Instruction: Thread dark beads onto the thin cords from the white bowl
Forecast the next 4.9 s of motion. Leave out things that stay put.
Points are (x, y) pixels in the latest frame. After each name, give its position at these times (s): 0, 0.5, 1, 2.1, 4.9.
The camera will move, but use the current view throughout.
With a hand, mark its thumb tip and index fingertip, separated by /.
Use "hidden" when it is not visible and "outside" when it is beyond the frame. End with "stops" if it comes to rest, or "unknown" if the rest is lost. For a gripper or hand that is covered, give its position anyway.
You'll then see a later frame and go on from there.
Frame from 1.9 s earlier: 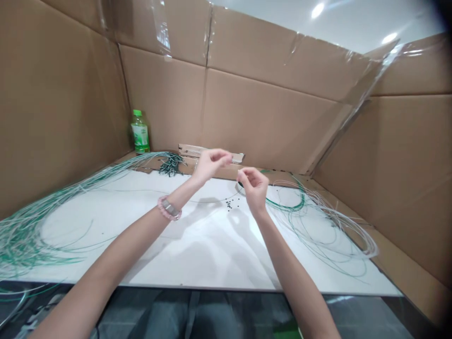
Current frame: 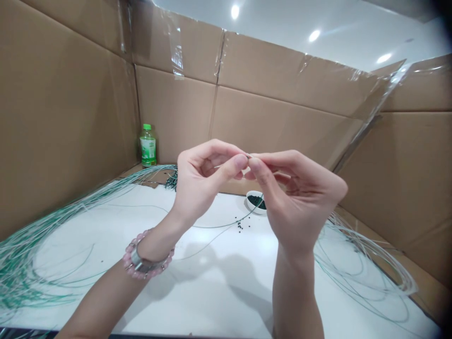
pair of thin green and white cords: (230, 225) (230, 226) (228, 226) (229, 215) (236, 245)
small dark green bead: (249, 157) (245, 157) (240, 154) (247, 161) hidden
left hand: (248, 159)/(247, 162) (247, 160)/(248, 159) (237, 152)/(241, 158) (246, 158)/(249, 164) unknown

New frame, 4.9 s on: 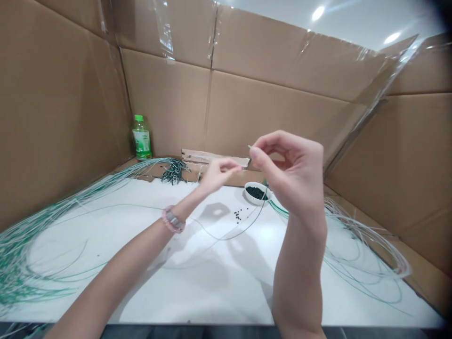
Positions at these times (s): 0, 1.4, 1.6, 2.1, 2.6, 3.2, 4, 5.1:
right hand: (249, 153)/(250, 158) (245, 158)/(247, 160) (246, 157)/(245, 162) (239, 146)/(240, 154) (243, 154)/(244, 158) (246, 158)/(238, 165) (245, 179)/(245, 177) (244, 165)/(241, 173)

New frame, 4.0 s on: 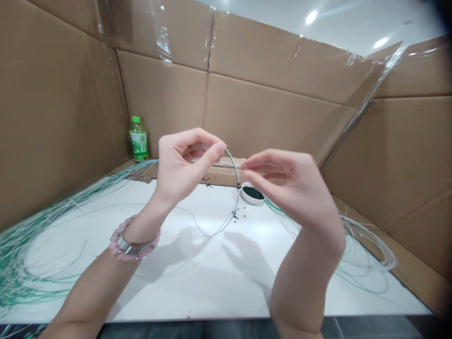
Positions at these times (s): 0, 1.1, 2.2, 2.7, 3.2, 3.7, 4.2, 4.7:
pair of thin green and white cords: (220, 230) (227, 236) (238, 240) (230, 243) (227, 241) (225, 245) stops
small dark green bead: hidden hidden hidden hidden (235, 166) (231, 146) (234, 149) (236, 151)
left hand: (227, 144)/(228, 154) (242, 152)/(234, 163) unknown
right hand: (241, 178)/(241, 176) (239, 165)/(236, 173) (248, 160)/(246, 170) (239, 163)/(236, 167) (245, 156)/(245, 158) (242, 156)/(244, 162) (239, 162)/(239, 167) (240, 159)/(237, 161)

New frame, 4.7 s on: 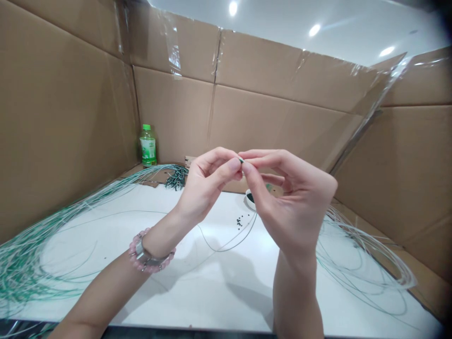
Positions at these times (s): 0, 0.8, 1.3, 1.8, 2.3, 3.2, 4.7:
right hand: (245, 169)/(242, 171) (241, 163)/(241, 167) (243, 163)/(240, 164) (246, 168)/(244, 171) (250, 168)/(242, 175) (250, 171)/(245, 180) (248, 167)/(244, 175)

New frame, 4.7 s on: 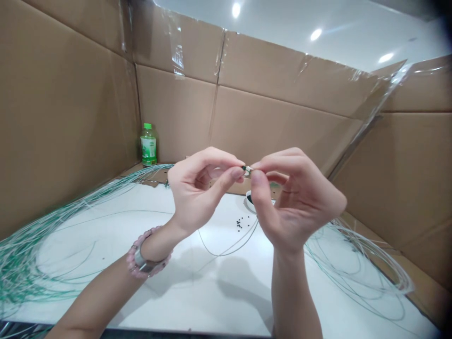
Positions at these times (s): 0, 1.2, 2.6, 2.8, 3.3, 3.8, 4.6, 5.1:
pair of thin green and white cords: (229, 253) (216, 256) (229, 258) (229, 258) (228, 260) (229, 257) (221, 245) (221, 247)
small dark green bead: (244, 168) (233, 168) (244, 175) (245, 176) (247, 178) (244, 174) (240, 163) hidden
left hand: (252, 173)/(249, 171) (239, 170)/(236, 167) (246, 177)/(248, 174) (243, 178)/(248, 175) (244, 176)/(250, 176) (244, 173)/(250, 174) (238, 164)/(239, 164) (242, 171)/(240, 173)
right hand: (255, 171)/(253, 180) (239, 171)/(233, 182) (257, 179)/(250, 185) (257, 180)/(250, 186) (256, 184)/(250, 189) (255, 176)/(246, 187) (246, 170)/(240, 178) (243, 170)/(240, 168)

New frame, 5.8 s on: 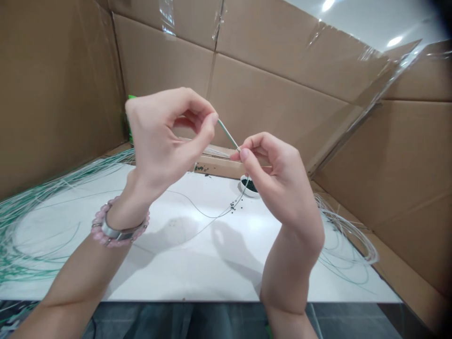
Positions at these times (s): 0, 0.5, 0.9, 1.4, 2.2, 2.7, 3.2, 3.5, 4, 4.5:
pair of thin green and white cords: (222, 215) (223, 224) (235, 213) (247, 217) (251, 227) (241, 229) (236, 236) (237, 241) stops
small dark green bead: hidden (247, 176) (262, 176) (279, 178) (283, 181) (279, 180) hidden hidden hidden hidden
small dark green bead: hidden hidden hidden hidden hidden hidden (245, 127) (255, 135) stops
left hand: (215, 119)/(216, 126) (231, 134)/(230, 141) (246, 140)/(241, 145) (232, 201)/(234, 202) (238, 206)/(234, 204) (216, 119)/(213, 136) (240, 119)/(255, 135) (253, 130)/(264, 141) (254, 130)/(264, 144) (255, 129)/(263, 146)
right hand: (243, 153)/(240, 159) (267, 140)/(254, 139) (242, 145)/(245, 151) (272, 132)/(276, 148) (270, 140)/(277, 150) (267, 137)/(272, 143) (273, 136)/(276, 140) (262, 144)/(266, 148) (258, 148)/(268, 144) (258, 150)/(267, 143)

